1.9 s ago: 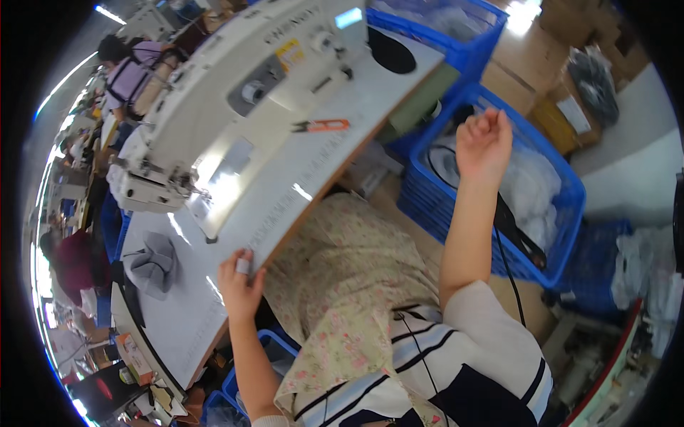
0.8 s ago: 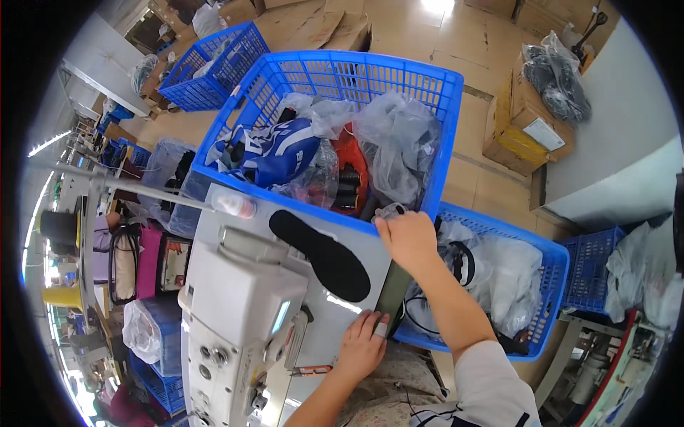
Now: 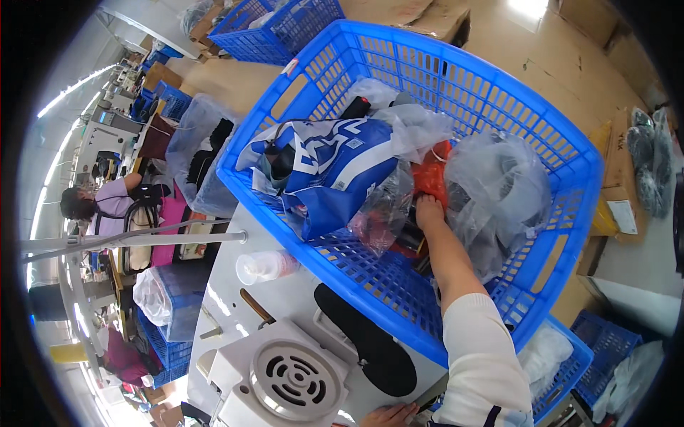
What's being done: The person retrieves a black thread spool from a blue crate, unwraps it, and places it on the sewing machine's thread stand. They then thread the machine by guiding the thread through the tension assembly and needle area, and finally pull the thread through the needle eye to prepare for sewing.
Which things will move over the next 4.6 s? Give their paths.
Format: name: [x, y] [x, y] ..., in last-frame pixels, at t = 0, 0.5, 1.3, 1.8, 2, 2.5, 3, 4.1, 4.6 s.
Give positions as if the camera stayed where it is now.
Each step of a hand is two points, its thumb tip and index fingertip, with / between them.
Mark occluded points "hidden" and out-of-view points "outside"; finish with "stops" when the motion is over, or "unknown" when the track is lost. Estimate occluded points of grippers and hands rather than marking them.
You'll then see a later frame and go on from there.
black thread spool on yellow cone: [411, 237] [429, 240] outside outside outside outside outside outside outside
empty yellow thread cone: [69, 353] [69, 353] [69, 353] hidden hidden outside outside stops
left hand: [410, 415]/[409, 398] [402, 414]/[417, 403] [72, 362]/[66, 350] unknown
right hand: [421, 206]/[420, 202] [423, 227]/[434, 223] outside outside outside unknown

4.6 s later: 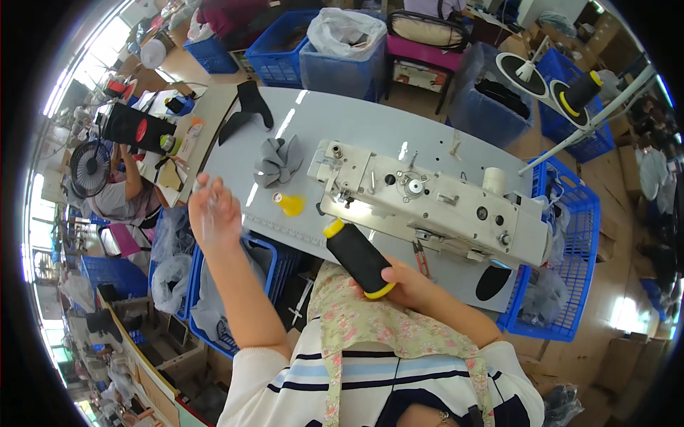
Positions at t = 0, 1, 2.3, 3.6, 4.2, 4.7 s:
black thread spool on yellow cone: [359, 258] [501, 192] [516, 181] [511, 178] [515, 176] [507, 161]
clear plastic wrapper: [212, 219] [441, 174] [456, 231] [447, 231] [448, 228] [455, 230]
left hand: [207, 187]/[207, 174] [482, 164]/[479, 145] [489, 181]/[502, 204] [467, 164]/[504, 205] [472, 173]/[488, 188] [486, 184]/[490, 183]
right hand: [385, 276]/[354, 262] [508, 227]/[480, 187] [543, 200]/[519, 164] [550, 185]/[521, 149] [548, 172]/[528, 142] [534, 186]/[517, 142]

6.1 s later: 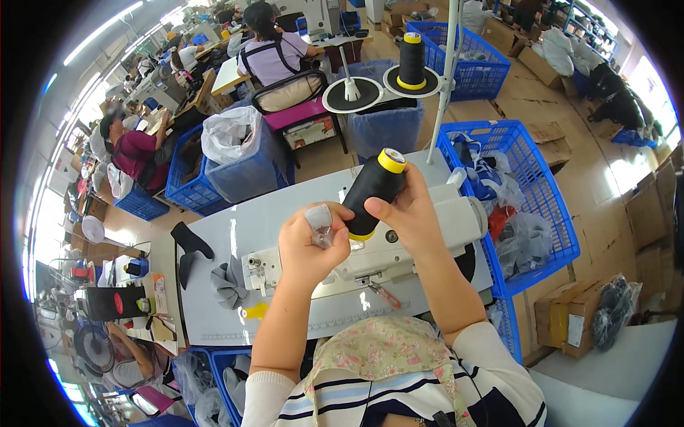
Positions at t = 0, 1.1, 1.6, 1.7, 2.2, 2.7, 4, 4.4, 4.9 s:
black thread spool on yellow cone: [373, 194] [336, 51] [345, 78] stops
clear plastic wrapper: [323, 237] [341, 117] [326, 98] [332, 80] [307, 39] [300, 41] outside [286, 6] [286, 27]
black thread strand: hidden hidden [338, 56] [337, 45] [333, 7] [319, 5] outside outside [320, 17]
left hand: [345, 231]/[339, 228] [328, 79]/[331, 80] [323, 56]/[327, 62] [324, 39]/[328, 44] outside outside outside outside [312, 19]/[300, 20]
right hand: [367, 204]/[381, 163] [322, 68]/[351, 43] [347, 43]/[348, 30] [356, 39]/[344, 30] [358, 24]/[348, 9] [325, 10]/[318, 16] outside outside [337, 2]/outside

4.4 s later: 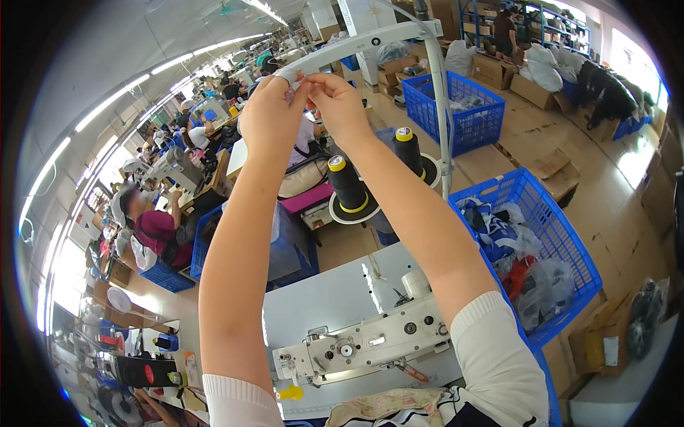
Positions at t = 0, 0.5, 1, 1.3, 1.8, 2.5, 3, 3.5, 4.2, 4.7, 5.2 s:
clear plastic wrapper: [275, 127] [279, 158] [286, 345] [306, 356] [327, 354] [328, 340] [312, 356] [296, 371] [309, 371] stops
black thread strand: [305, 80] [310, 141] [286, 305] [315, 329] [332, 329] [333, 330] [333, 330] [308, 362] [321, 361] stops
left hand: [311, 85]/[296, 78] [302, 147]/[291, 146] [282, 305]/[281, 305] [313, 335]/[311, 334] [330, 338]/[327, 329] [334, 337]/[331, 333] [330, 335]/[328, 333] [305, 366]/[301, 364] [317, 368]/[311, 369] stops
right hand: [308, 87]/[302, 84] [322, 122]/[312, 98] [295, 309]/[292, 303] [319, 323]/[324, 321] [338, 326]/[342, 323] [337, 330]/[340, 327] [338, 329]/[341, 325] [315, 362]/[313, 360] [333, 358]/[338, 359] stops

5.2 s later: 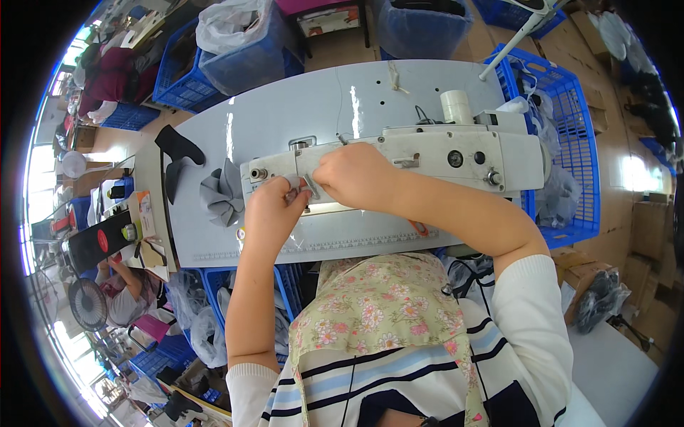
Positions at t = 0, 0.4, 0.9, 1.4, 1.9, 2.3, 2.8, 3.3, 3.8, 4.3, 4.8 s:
clear plastic wrapper: [291, 196] [291, 196] [289, 198] [291, 193] [269, 209] [269, 240] [272, 233] [280, 225] [280, 227] [282, 226] hidden
black thread strand: [311, 186] [311, 185] [308, 187] [309, 185] [298, 192] [287, 222] [297, 207] [301, 196] [302, 196] [298, 194] [294, 197]
left hand: [306, 193]/[295, 193] [305, 195]/[294, 191] [306, 193]/[292, 199] [306, 187]/[289, 198] [283, 202]/[273, 204] [284, 229]/[282, 226] [284, 214]/[278, 203] [288, 200]/[286, 193] [289, 202]/[286, 198] [290, 199]/[286, 192] [282, 202]/[278, 196]
right hand: [329, 182]/[337, 183] [327, 183]/[335, 182] [325, 187]/[329, 188] [322, 185]/[329, 185] [328, 188]/[332, 187] [304, 224]/[291, 213] [314, 213]/[315, 203] [316, 201]/[317, 197] [314, 199]/[315, 194] [307, 200]/[306, 193] [307, 201]/[309, 195]

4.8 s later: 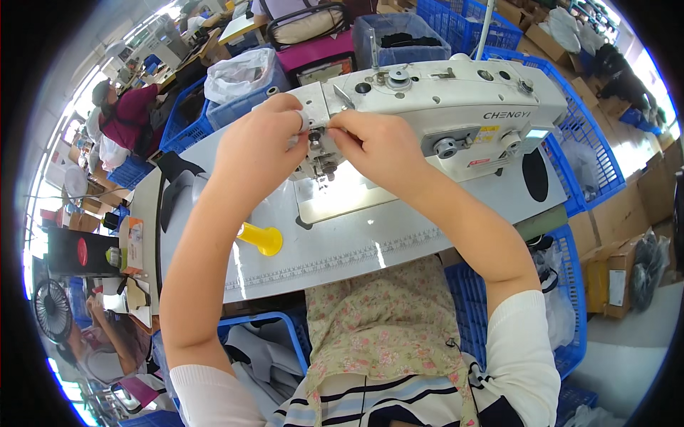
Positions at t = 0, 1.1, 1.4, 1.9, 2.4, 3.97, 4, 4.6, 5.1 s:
clear plastic wrapper: hidden hidden hidden [312, 177] [286, 185] stops
black thread strand: [317, 129] [317, 139] [317, 153] [325, 129] [327, 125] [333, 145] [333, 146] [335, 152] [335, 154]
left hand: [302, 134]/[298, 130] [305, 157]/[295, 162] [312, 171]/[305, 173] [320, 128]/[316, 127] [315, 132]/[313, 128] [312, 127]/[292, 124] stops
right hand: [335, 135]/[337, 131] [333, 131]/[336, 130] [331, 129]/[341, 131] [336, 129]/[342, 130] [340, 132]/[339, 123] [350, 151]/[347, 143] [351, 152]/[347, 144] [353, 160]/[348, 152] [353, 164]/[348, 157]

